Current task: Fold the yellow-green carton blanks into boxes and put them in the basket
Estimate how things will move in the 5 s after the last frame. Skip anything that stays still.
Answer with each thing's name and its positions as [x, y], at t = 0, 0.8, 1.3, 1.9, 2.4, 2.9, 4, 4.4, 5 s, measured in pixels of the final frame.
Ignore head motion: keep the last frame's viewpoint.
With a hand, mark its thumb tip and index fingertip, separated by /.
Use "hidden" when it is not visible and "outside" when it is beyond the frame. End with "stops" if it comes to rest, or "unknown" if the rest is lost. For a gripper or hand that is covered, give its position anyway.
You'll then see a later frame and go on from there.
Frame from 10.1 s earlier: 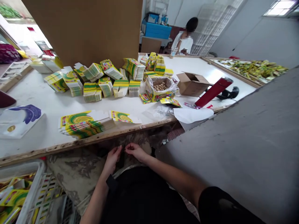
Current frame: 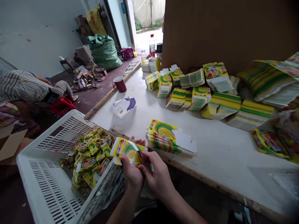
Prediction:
yellow-green carton blank: [129, 152] [138, 151] [150, 151] [155, 173] [160, 178] [152, 172] [151, 178] hidden hidden
yellow-green carton blank: [167, 132] [167, 132] [167, 132] [167, 132] [167, 132] [167, 132] [167, 132] [165, 133] [138, 166]
left hand: [119, 155]/[132, 140] [133, 153]/[139, 147] [145, 152]/[148, 152] [158, 187]/[151, 164] [156, 186]/[156, 169] [151, 181]/[150, 165] [146, 183]/[148, 164] [124, 166]/[117, 151] [120, 176]/[149, 154]
right hand: [143, 166]/[140, 154] [149, 164]/[147, 155] [162, 156]/[158, 158] [166, 185]/[172, 158] [157, 172]/[151, 160] [158, 179]/[151, 162] [148, 185]/[151, 166] [173, 143]/[173, 133] [155, 182]/[156, 171]

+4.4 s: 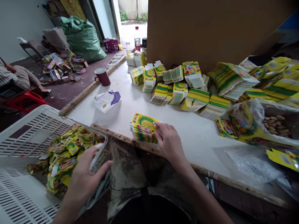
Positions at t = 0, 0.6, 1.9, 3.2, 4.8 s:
yellow-green carton blank: [149, 124] [122, 156] [140, 156] [141, 167] [76, 149]
left hand: [108, 158]/[100, 145] [100, 166]/[132, 143] [124, 149]/[128, 144] [145, 173]/[143, 153] [137, 159]/[138, 152]
right hand: [156, 133]/[156, 124] [138, 169]/[139, 158] [151, 162]/[147, 166] [146, 171]/[137, 153] unknown

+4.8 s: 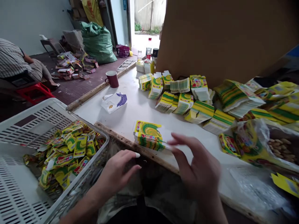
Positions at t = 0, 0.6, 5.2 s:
left hand: [137, 164]/[139, 156] [154, 159]/[158, 151] unknown

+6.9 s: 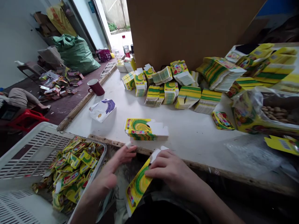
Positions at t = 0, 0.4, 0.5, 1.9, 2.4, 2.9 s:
yellow-green carton blank: [141, 182] [148, 168] [152, 173] hidden hidden hidden
yellow-green carton blank: [143, 126] [143, 126] [143, 126] [140, 126] [129, 141] [129, 155]
left hand: [114, 181]/[134, 145] [152, 177]/[141, 152] [151, 181]/[148, 161] unknown
right hand: [150, 174]/[141, 176] [154, 164]/[153, 146] [147, 164]/[141, 154] [148, 131]/[147, 121] [143, 147]/[141, 134] [138, 164]/[135, 156]

